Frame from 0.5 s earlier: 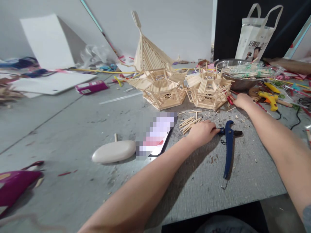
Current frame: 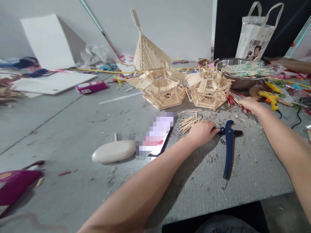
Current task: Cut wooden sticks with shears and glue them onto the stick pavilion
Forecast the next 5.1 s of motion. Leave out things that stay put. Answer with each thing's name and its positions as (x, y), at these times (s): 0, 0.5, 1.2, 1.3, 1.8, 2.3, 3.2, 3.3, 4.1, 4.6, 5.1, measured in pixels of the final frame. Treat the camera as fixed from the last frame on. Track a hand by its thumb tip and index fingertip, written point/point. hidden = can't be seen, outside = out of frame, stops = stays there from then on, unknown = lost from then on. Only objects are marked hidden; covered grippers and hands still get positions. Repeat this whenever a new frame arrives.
red and clear chopstick wrapper: (237, 101) (250, 89) (230, 106) (230, 107) (227, 108) (229, 108) (224, 108) (222, 113) hidden hidden hidden
long wooden chopstick: (238, 102) (255, 86) (238, 100) (237, 101) (235, 100) (251, 90) (270, 78) (233, 107) (243, 88) (236, 99) (225, 93)
long wooden chopstick: (238, 102) (256, 88) (239, 101) (237, 102) (236, 101) (252, 92) (270, 80) (234, 109) (239, 91) (240, 109) (248, 112)
left hand: (219, 130)/(214, 131) (218, 128)/(214, 129) (216, 120)/(215, 122) (216, 121)/(214, 124) (214, 121)/(212, 123) (216, 120)/(213, 124) (211, 118)/(209, 122) (213, 119)/(209, 124) (214, 120)/(215, 118) (225, 127)/(225, 125) (211, 113)/(213, 117)
right hand: (236, 104)/(239, 107) (276, 77)/(273, 78) (257, 81)/(254, 84) (252, 83)/(246, 88) (231, 101)/(227, 104) (251, 86)/(242, 92) (253, 92)/(242, 91) (231, 110)/(227, 100) (239, 92)/(237, 99) (237, 92)/(235, 99) (240, 100)/(240, 99)

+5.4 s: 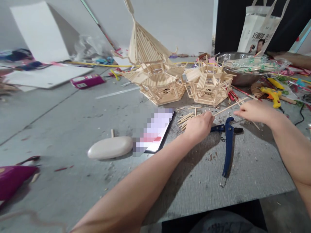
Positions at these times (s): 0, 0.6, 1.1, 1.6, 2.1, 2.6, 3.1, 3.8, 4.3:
blue shears: (229, 138) (229, 139) (229, 122) (228, 111) (261, 84) (221, 109) (240, 96) (238, 98) (237, 99)
long wooden chopstick: (231, 106) (228, 117) (233, 97) (226, 82) (223, 107) (219, 120) (235, 100) (234, 102) (232, 103)
short wooden stick: hidden hidden hidden hidden hidden hidden hidden (202, 119) (213, 126)
left hand: (213, 117)/(210, 121) (216, 131)/(213, 128) (210, 116)/(207, 118) (208, 114)/(204, 118) (211, 116)/(206, 124) (216, 121)/(215, 129) (202, 120)/(202, 119) (200, 120)/(198, 121) (214, 123)/(217, 116)
right hand: (233, 113)/(244, 118) (232, 123)/(244, 128) (230, 116)/(239, 129) (222, 122)/(220, 118) (236, 97)/(238, 95) (222, 121)/(221, 116) (227, 106)/(230, 104) (228, 106)/(228, 104) (227, 107)/(226, 105)

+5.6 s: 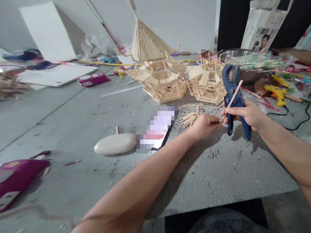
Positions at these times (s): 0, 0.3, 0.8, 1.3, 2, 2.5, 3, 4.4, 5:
blue shears: (235, 100) (234, 100) (234, 100) (234, 100) (234, 100) (235, 100) (224, 108) (229, 120) (241, 136)
long wooden chopstick: (231, 102) (229, 100) (229, 100) (229, 100) (229, 100) (229, 100) (211, 87) (224, 98) (233, 112)
short wooden stick: (220, 121) (220, 122) (221, 122) (221, 122) (221, 122) (222, 122) (206, 125) hidden hidden
left hand: (221, 125)/(220, 129) (222, 126)/(220, 129) (223, 127)/(221, 131) (224, 127)/(218, 133) (224, 128)/(219, 132) (223, 127)/(218, 132) (210, 114)/(209, 119) (211, 118)/(211, 122) (218, 128)/(218, 130)
right hand: (225, 111)/(225, 109) (224, 111)/(224, 108) (223, 111)/(224, 109) (221, 110)/(224, 109) (221, 110)/(225, 110) (222, 110)/(224, 110) (226, 118)/(227, 110) (222, 123)/(230, 126) (228, 125)/(244, 145)

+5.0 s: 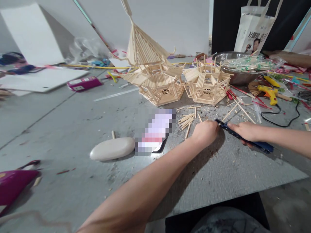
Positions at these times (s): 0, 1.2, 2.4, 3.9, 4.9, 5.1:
blue shears: (238, 135) (226, 112) (227, 114) (225, 116) (234, 126) (232, 122)
long wooden chopstick: (230, 113) (229, 87) (243, 91) (231, 92) (226, 106) (228, 98)
left hand: (216, 128)/(216, 131) (210, 109)/(209, 114) (219, 112)/(216, 122) (212, 112)/(213, 119) (214, 118)/(213, 124) (214, 113)/(213, 121)
right hand: (225, 125)/(242, 143) (223, 121)/(225, 115) (229, 122)/(226, 108) (227, 124)/(229, 121) (228, 132)/(234, 135) (231, 130)/(232, 128)

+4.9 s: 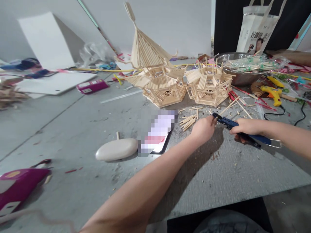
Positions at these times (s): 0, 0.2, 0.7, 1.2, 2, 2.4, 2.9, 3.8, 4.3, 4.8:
blue shears: (236, 127) (234, 124) (234, 116) (230, 119) (235, 112) stops
long wooden chopstick: (228, 107) (230, 99) (234, 87) (234, 103) (221, 117) (225, 124) (229, 112) (231, 112) (231, 108) (228, 112)
short wooden chopstick tip: hidden hidden hidden hidden hidden (220, 125) (210, 114) (218, 124) (204, 123) hidden
left hand: (215, 119)/(214, 125) (215, 115)/(215, 122) (216, 108)/(215, 118) (212, 113)/(212, 118) (218, 120)/(213, 122) (221, 125)/(216, 131) (211, 115)/(214, 118) (222, 124)/(220, 123) (208, 115)/(208, 117) (204, 120)/(199, 123)
right hand: (230, 134)/(236, 137) (233, 131)/(234, 129) (237, 124)/(230, 117) (227, 117)/(228, 112) (221, 119)/(225, 119) (223, 125)/(226, 126) (227, 115)/(222, 116) (238, 98)/(239, 83) (228, 104)/(229, 110) (224, 110)/(225, 113)

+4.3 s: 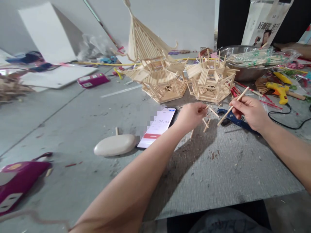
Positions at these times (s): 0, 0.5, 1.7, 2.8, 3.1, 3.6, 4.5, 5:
long wooden chopstick: (234, 106) (230, 110) (227, 112) (226, 117) (225, 115) (225, 116) (234, 108) (225, 99)
short wooden stick: (207, 126) (207, 126) (220, 124) (222, 125) (222, 125) hidden hidden hidden
left hand: (209, 112)/(209, 114) (205, 117)/(199, 121) (222, 126)/(222, 126) (224, 131)/(222, 134) (223, 131)/(222, 133) (225, 127)/(220, 135) (223, 123)/(224, 127) (218, 115)/(219, 120)
right hand: (231, 102)/(231, 107) (226, 108)/(227, 111) (222, 113)/(223, 115) (222, 124)/(221, 126) (222, 125)/(218, 127) (223, 125)/(221, 128) (222, 120)/(223, 119) (241, 127)/(246, 124)

